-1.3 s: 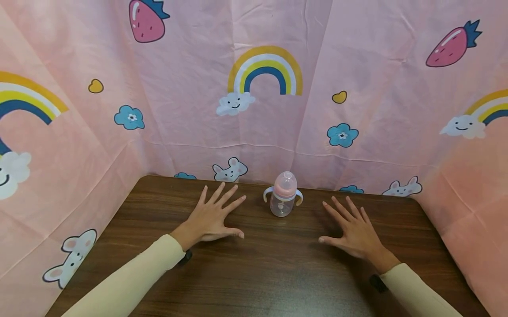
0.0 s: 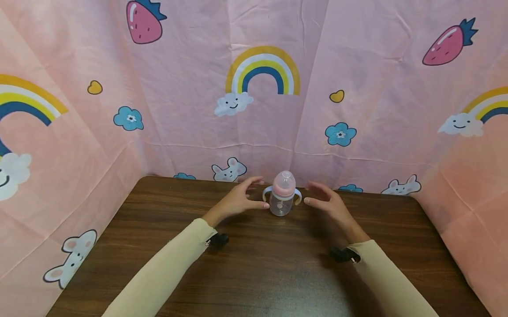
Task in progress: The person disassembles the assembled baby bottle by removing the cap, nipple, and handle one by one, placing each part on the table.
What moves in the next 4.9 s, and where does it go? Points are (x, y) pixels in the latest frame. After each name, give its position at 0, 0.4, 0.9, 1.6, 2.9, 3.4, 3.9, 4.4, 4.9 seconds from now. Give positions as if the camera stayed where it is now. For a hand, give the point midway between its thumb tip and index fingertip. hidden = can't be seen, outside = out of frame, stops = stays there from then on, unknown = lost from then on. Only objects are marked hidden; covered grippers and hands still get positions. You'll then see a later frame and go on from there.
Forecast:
baby bottle with pink collar and handles: (282, 201) (282, 201) (281, 201) (282, 204) (280, 215) stops
clear dome bottle cap: (285, 180) (285, 180) (284, 181) (285, 183) (283, 195) stops
left hand: (258, 191) (270, 193) (272, 192) (271, 196) (269, 206) (273, 202) stops
right hand: (299, 190) (283, 186) (278, 186) (278, 190) (277, 201) (276, 196) (270, 197) stops

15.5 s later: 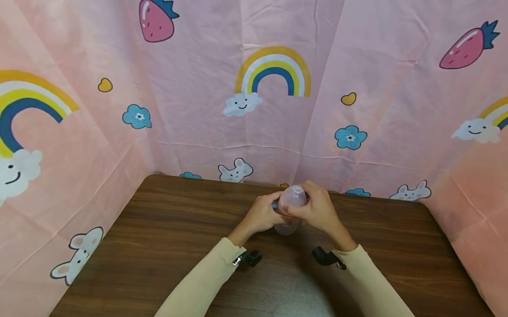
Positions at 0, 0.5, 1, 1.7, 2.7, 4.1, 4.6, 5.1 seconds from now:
left hand: (284, 206) (283, 206) (283, 206) (281, 206) (281, 206) (264, 206) stops

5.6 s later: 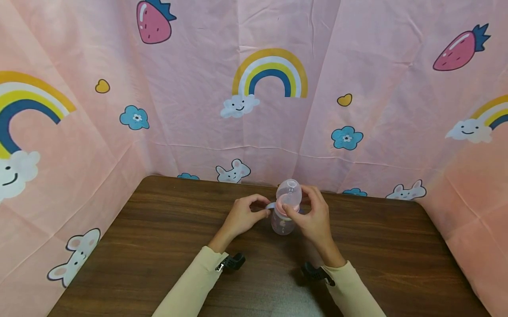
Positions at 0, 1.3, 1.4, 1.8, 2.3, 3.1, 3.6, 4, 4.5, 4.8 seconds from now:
clear dome bottle cap: (289, 192) (299, 187) (302, 186) (310, 185) (320, 186) (333, 188) (333, 193) (333, 197) stops
right hand: (280, 196) (290, 190) (292, 190) (300, 189) (311, 189) (326, 190) (327, 195) (326, 200) stops

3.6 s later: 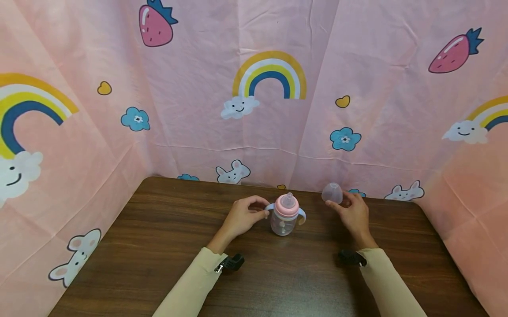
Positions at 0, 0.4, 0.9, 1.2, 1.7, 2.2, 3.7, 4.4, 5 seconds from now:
right hand: (326, 195) (325, 200) (325, 202) (325, 203) (325, 205) (324, 206) (302, 194) (278, 206) (277, 206)

